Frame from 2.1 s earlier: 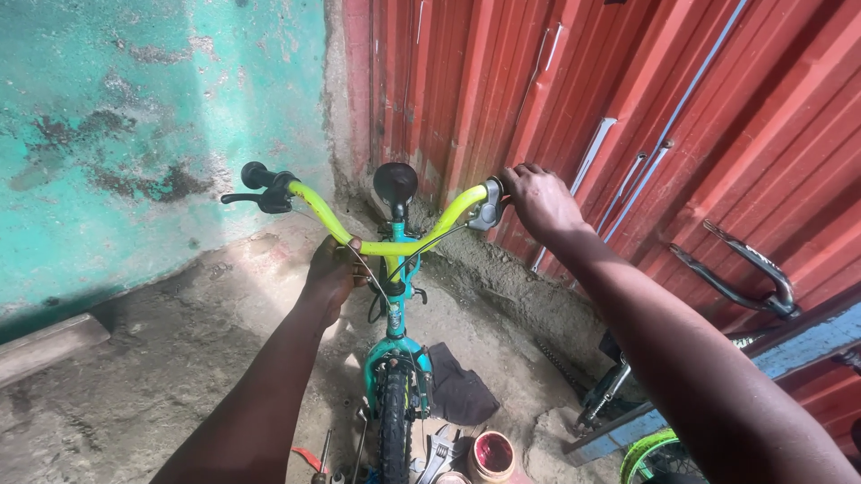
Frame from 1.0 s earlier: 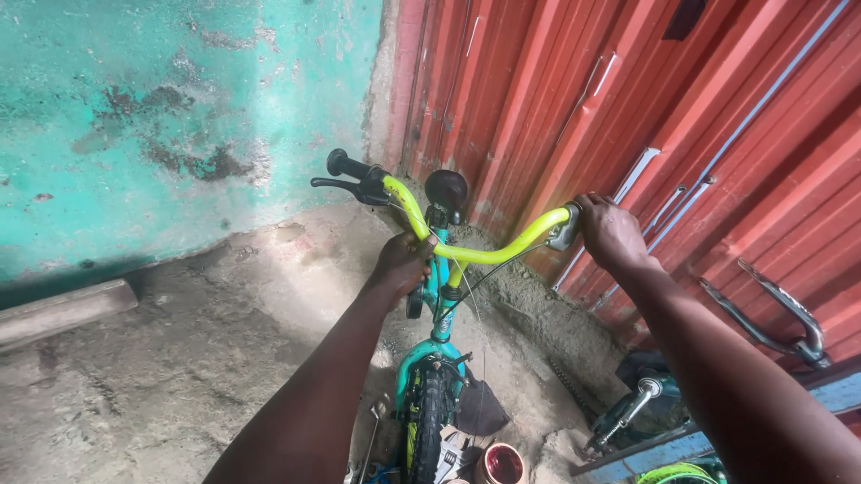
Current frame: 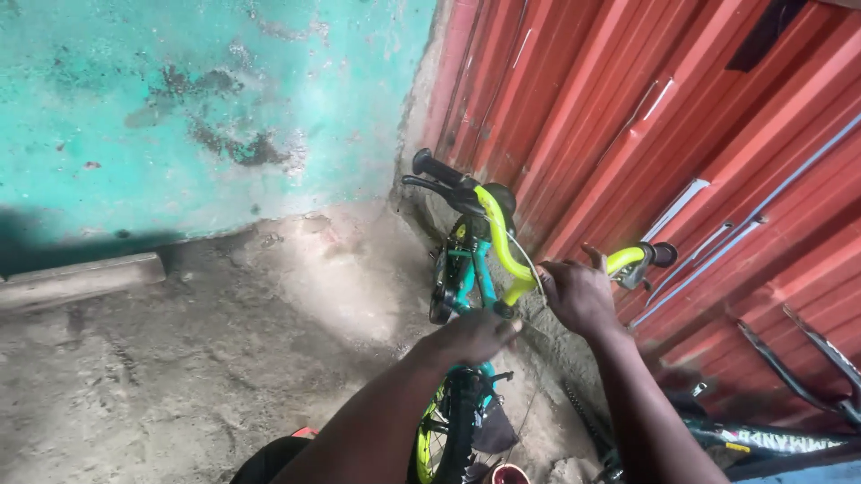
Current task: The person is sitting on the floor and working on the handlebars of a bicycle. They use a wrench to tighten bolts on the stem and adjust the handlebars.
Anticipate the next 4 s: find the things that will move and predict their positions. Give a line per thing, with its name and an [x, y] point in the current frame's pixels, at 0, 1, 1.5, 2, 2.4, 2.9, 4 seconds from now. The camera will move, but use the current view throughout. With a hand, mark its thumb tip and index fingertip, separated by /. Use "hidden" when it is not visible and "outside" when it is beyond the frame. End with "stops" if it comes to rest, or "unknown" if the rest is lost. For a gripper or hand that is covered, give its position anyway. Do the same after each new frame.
teal child's bicycle with neon yellow handlebars: [509, 301] [494, 311] [497, 309] [501, 307] [499, 302] [496, 300] [491, 299]
black brake cable: [533, 315] [528, 330] [537, 333] [526, 345] [530, 333] [516, 308] [504, 323]
left hand: [513, 318]/[507, 343] [509, 350]/[506, 374] [512, 349]/[508, 349] [473, 297]/[475, 296] [510, 343]/[502, 361] [490, 305]/[466, 341] [457, 328]/[458, 331]
right hand: [540, 271]/[541, 276] [512, 287]/[520, 275] [527, 278]/[528, 270] [524, 274]/[519, 267] [518, 271]/[513, 270] [513, 271]/[511, 268] [502, 264]/[502, 269]

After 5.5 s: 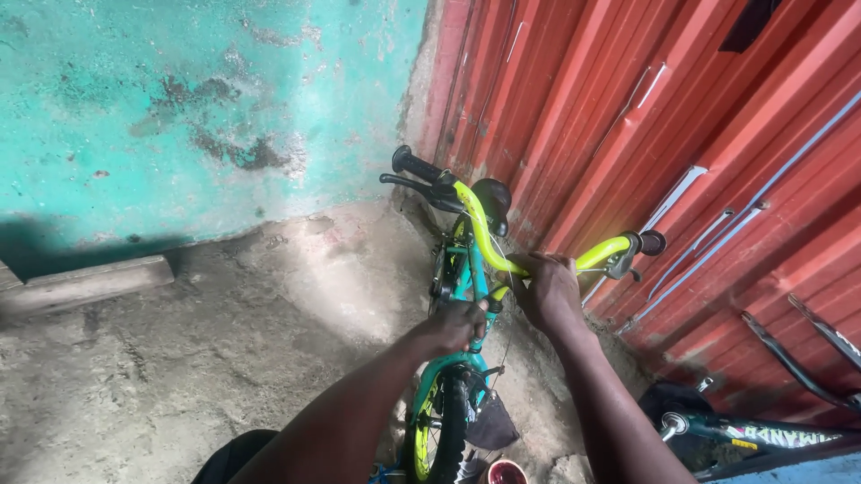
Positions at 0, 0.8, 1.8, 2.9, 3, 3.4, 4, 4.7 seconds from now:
teal child's bicycle with neon yellow handlebars: [494, 302] [484, 300] [482, 297] [483, 297] [483, 298] [482, 297] [472, 294] [479, 297]
black brake cable: [500, 296] [501, 325] [477, 318] [485, 291] [484, 292] [487, 291] [458, 307] [467, 307]
left hand: [484, 311]/[482, 339] [496, 352]/[482, 355] [469, 283]/[471, 281] [466, 305]/[454, 339] [466, 305]/[460, 339] [473, 300]/[471, 319] [470, 235]/[483, 236] [461, 228]/[456, 235]
right hand: [512, 275]/[506, 261] [501, 272]/[491, 255] [487, 280]/[486, 247] [495, 266]/[490, 265] [496, 267]/[490, 265] [497, 267]/[491, 266] [489, 261]/[491, 264] [479, 270]/[494, 281]

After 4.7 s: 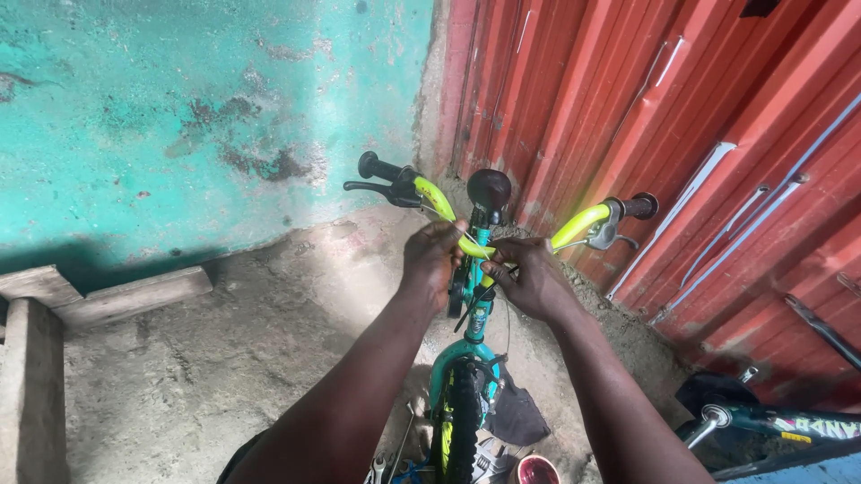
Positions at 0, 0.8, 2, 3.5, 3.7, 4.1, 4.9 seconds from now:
black brake cable: [472, 304] [477, 302] [472, 301] [479, 279] [485, 268] [486, 265] [494, 244]
left hand: [464, 224]/[460, 232] [484, 258]/[478, 272] [477, 265]/[474, 272] [453, 236]/[455, 250] [482, 250]/[476, 261] [469, 292]/[466, 268] [463, 262]/[448, 245]
right hand: [483, 265]/[500, 276] [482, 275]/[495, 279] [481, 285]/[494, 285] [505, 259]/[505, 255] [503, 256]/[505, 254] [511, 254]/[512, 248] [521, 242]/[520, 237]

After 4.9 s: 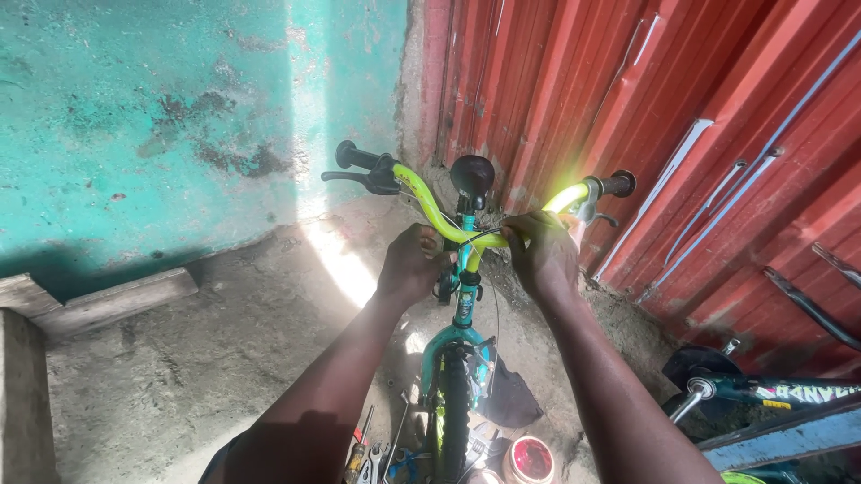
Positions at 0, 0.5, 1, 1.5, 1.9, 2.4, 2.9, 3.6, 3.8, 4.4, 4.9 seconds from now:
black brake cable: [479, 235] [474, 227] [506, 219] [529, 219] [526, 212] [500, 251] stops
left hand: [451, 255]/[435, 239] [461, 244]/[443, 236] [459, 240]/[447, 235] [458, 241]/[448, 233] [454, 235]/[443, 227] [475, 248]/[453, 233] [463, 401]/[420, 376] [458, 388]/[435, 377] [469, 382]/[436, 373] [440, 384]/[435, 381] [432, 383]/[431, 382]
right hand: [508, 232]/[507, 227] [502, 230]/[504, 222] [624, 203]/[632, 198] [626, 209]/[607, 215] [597, 213]/[610, 229] [489, 257]/[497, 216] [485, 256]/[484, 232] [481, 258]/[482, 230] [480, 261]/[480, 230] stops

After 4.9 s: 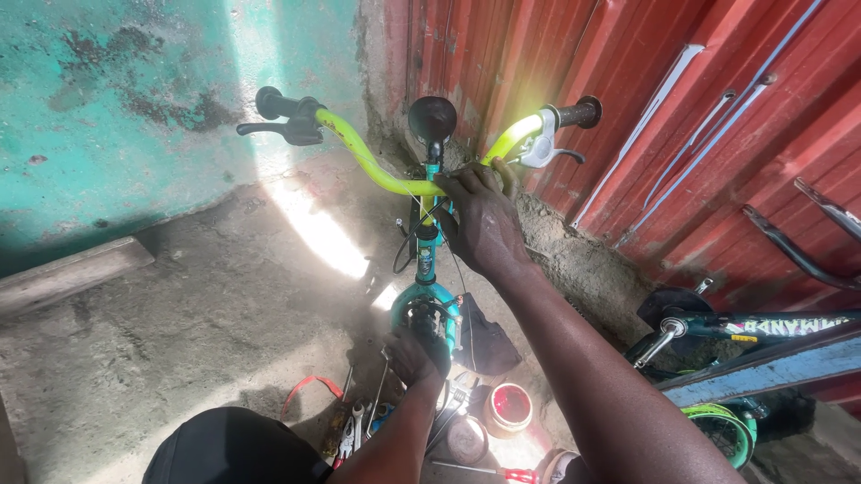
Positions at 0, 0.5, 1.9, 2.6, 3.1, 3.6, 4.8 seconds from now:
left hand: [406, 337]/[404, 336] [447, 323]/[404, 313] [445, 319]/[414, 279] [440, 316]/[409, 281] [420, 306]/[427, 319] [414, 313]/[414, 321] [458, 339]/[395, 316]
right hand: [439, 214]/[437, 178] [447, 219]/[446, 181] [466, 316]/[457, 316] [452, 293]/[452, 292] [449, 295]/[449, 293] [453, 297]/[450, 294] [468, 344]/[461, 329]

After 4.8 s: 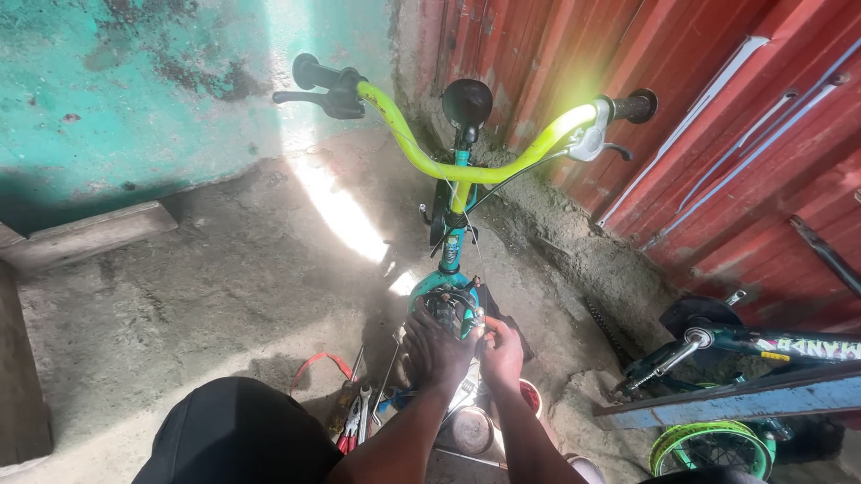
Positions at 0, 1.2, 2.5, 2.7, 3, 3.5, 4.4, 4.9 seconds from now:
small silver wrench: hidden [485, 309] [497, 309] [498, 309] [495, 307] [501, 318] [507, 318] [494, 312]
left hand: [479, 332]/[417, 304] [439, 317]/[418, 312] [445, 320]/[421, 310] [477, 325]/[420, 314] [478, 323]/[479, 306] [479, 326]/[475, 313] [479, 316]/[477, 300] [478, 310]/[474, 289]
right hand: [489, 338]/[483, 322] [478, 312]/[479, 326] [473, 314]/[481, 310] [479, 320]/[480, 310] [476, 313]/[477, 320] [481, 316]/[482, 323] [493, 316]/[489, 319] [476, 309]/[484, 323]

